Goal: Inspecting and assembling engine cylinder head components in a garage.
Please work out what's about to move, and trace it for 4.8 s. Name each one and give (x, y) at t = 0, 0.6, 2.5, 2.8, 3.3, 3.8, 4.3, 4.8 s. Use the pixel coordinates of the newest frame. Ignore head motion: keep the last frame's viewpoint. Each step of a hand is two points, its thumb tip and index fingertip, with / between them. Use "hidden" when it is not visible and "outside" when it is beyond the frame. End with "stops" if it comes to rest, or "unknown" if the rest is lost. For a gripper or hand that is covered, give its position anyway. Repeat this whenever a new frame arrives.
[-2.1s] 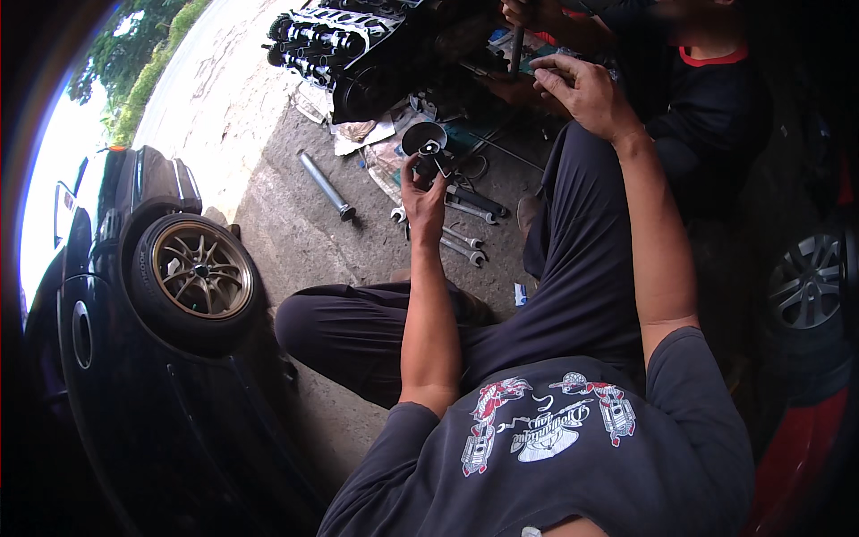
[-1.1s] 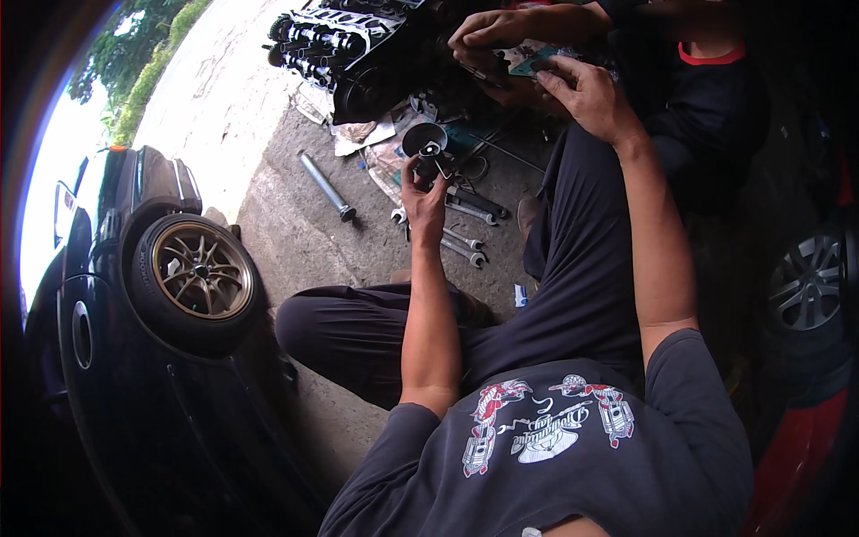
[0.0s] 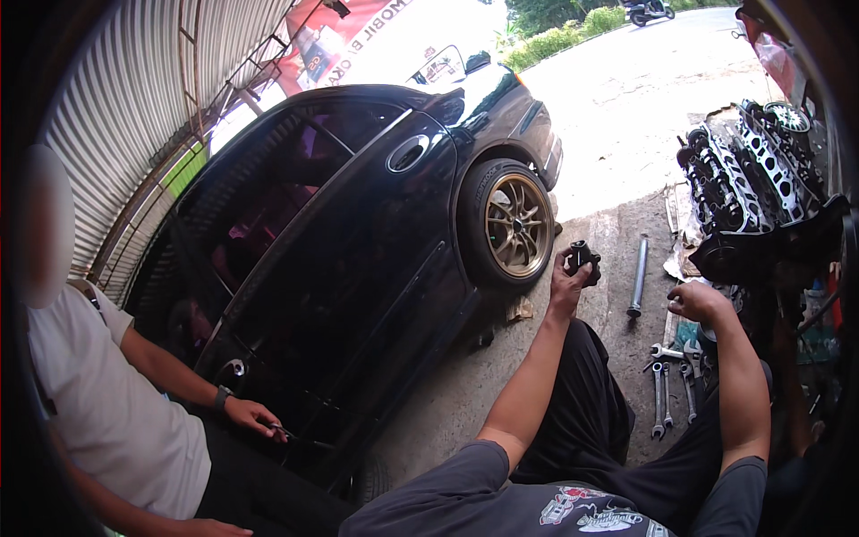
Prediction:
dark metal belt tensioner with pin: (581, 260) (573, 266) (556, 269) (564, 272) (560, 267) (561, 270) (564, 273) (581, 270)
left hand: (588, 263)/(575, 247) (578, 267)/(567, 254) (561, 268)/(553, 255) (568, 270)/(557, 258) (566, 266)/(554, 250) (563, 273)/(555, 258) (564, 273)/(558, 257) (582, 273)/(574, 255)
right hand: (671, 310)/(673, 299) (690, 312)/(693, 303) (642, 285)/(626, 264) (624, 287)/(610, 269) (660, 296)/(664, 298) (730, 254)/(735, 227) (744, 308)/(750, 290) (714, 330)/(718, 315)

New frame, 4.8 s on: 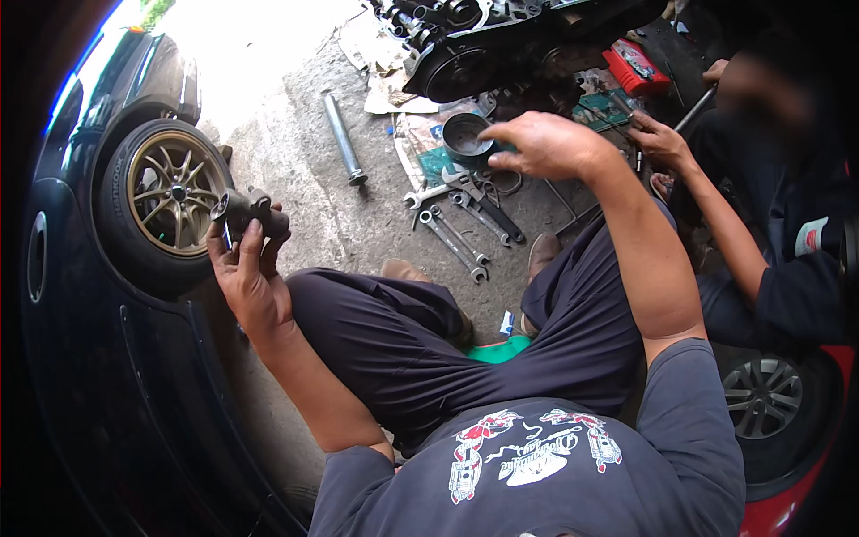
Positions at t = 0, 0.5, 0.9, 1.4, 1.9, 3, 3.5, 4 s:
dark metal belt tensioner with pin: (250, 217) (245, 224) (248, 219) (418, 198) (439, 204) (443, 217) (438, 211) (449, 210)
left hand: (252, 224)/(228, 204) (248, 230)/(225, 211) (256, 229)/(226, 212) (434, 220)/(394, 185) (451, 217)/(422, 194) (450, 232)/(421, 208) (451, 231)/(417, 199) (450, 230)/(408, 202)
right hand: (495, 162)/(488, 138) (483, 184)/(478, 161) (479, 199)/(473, 177) (484, 207)/(477, 185) (471, 218)/(480, 206) (470, 222)/(481, 211) (464, 219)/(468, 197) (473, 222)/(444, 181)

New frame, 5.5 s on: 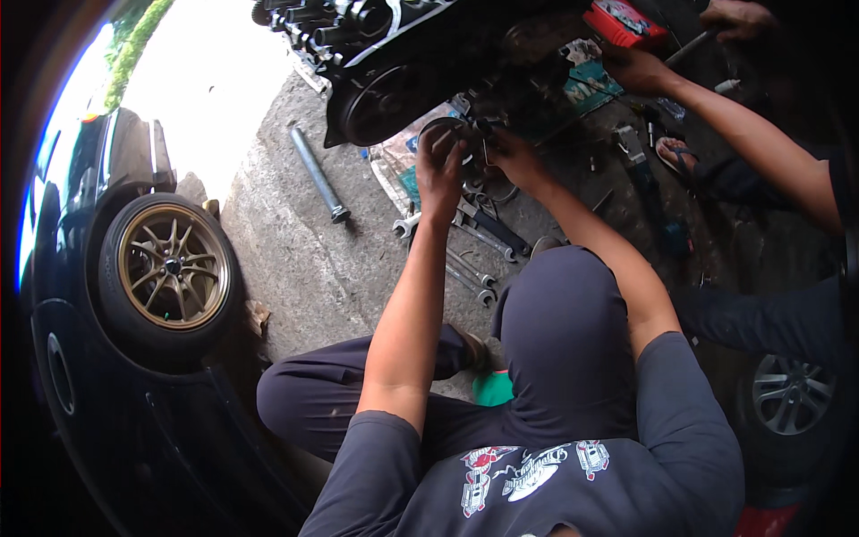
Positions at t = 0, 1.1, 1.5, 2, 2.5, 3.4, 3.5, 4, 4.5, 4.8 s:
dark metal belt tensioner with pin: (472, 145) (475, 119) (474, 116) (467, 115) (468, 116) (466, 118) (471, 120) (468, 117) stops
left hand: (463, 141)/(449, 125) (464, 130)/(450, 121) (464, 122)/(447, 114) (459, 120)/(440, 105) (460, 117)/(446, 105) (461, 122)/(443, 111) (465, 124)/(448, 113) (460, 121)/(442, 112) (458, 118)/(441, 109) (454, 118)/(433, 109)
right hand: (480, 148)/(477, 137) (490, 124)/(488, 108) (488, 122)/(485, 110) (485, 120)/(485, 112) (482, 123)/(491, 113) (484, 119)/(485, 112) (491, 117)/(488, 112) (487, 114)/(483, 106) stops

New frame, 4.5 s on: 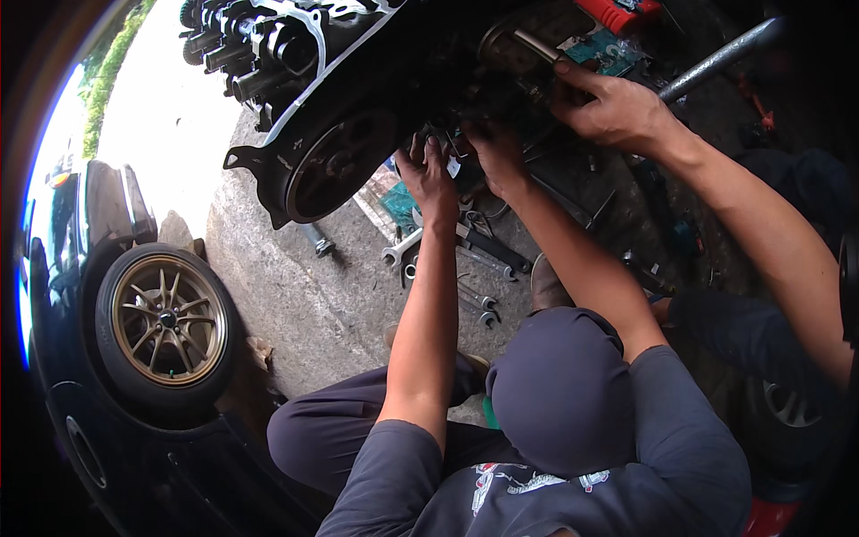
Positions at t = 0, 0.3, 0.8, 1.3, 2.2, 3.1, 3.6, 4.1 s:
dark metal belt tensioner with pin: (440, 138) (436, 140) (440, 125) (498, 196) (458, 221) (464, 226) (486, 209) (500, 201)
left hand: (429, 138)/(409, 128) (425, 139)/(400, 129) (429, 142)/(410, 128) (486, 205)/(470, 184) (453, 200)/(433, 177) (469, 276)/(449, 249) (477, 234)/(456, 209) (498, 227)/(480, 200)
right hand: (464, 124)/(458, 125) (459, 124)/(455, 121) (458, 135)/(465, 129) (522, 203)/(521, 199) (496, 244)/(493, 226) (490, 251)/(490, 221) (512, 237)/(515, 211) (531, 243)/(533, 215)

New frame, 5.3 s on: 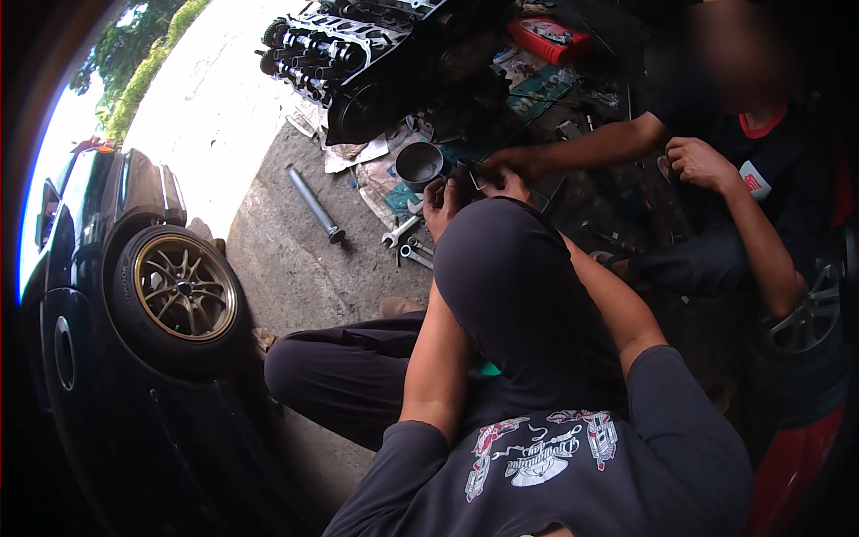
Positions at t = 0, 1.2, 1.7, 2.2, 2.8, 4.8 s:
dark metal belt tensioner with pin: (464, 179) (588, 121) stops
left hand: (450, 178)/(451, 179) (468, 153)/(463, 153) (421, 187)/(417, 176) (368, 201)/(364, 190) stops
right hand: (477, 177)/(483, 172) (534, 217)/(529, 213) (544, 264)/(543, 262) (544, 273)/(542, 270) (537, 283)/(532, 275) (542, 274)/(543, 275)

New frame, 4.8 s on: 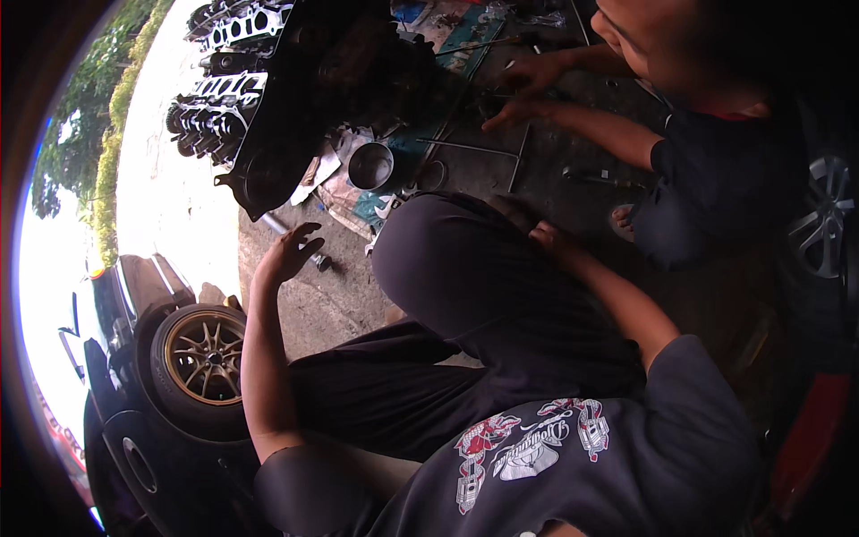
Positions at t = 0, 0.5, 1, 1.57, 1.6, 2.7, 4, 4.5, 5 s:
left hand: (319, 242)/(317, 226) (317, 246)/(314, 228) (318, 248)/(314, 232) (337, 226)/(329, 203) (341, 218)/(331, 194) (320, 142)/(327, 130) (337, 132)/(345, 130) (342, 130)/(333, 142) (375, 164)/(366, 156)

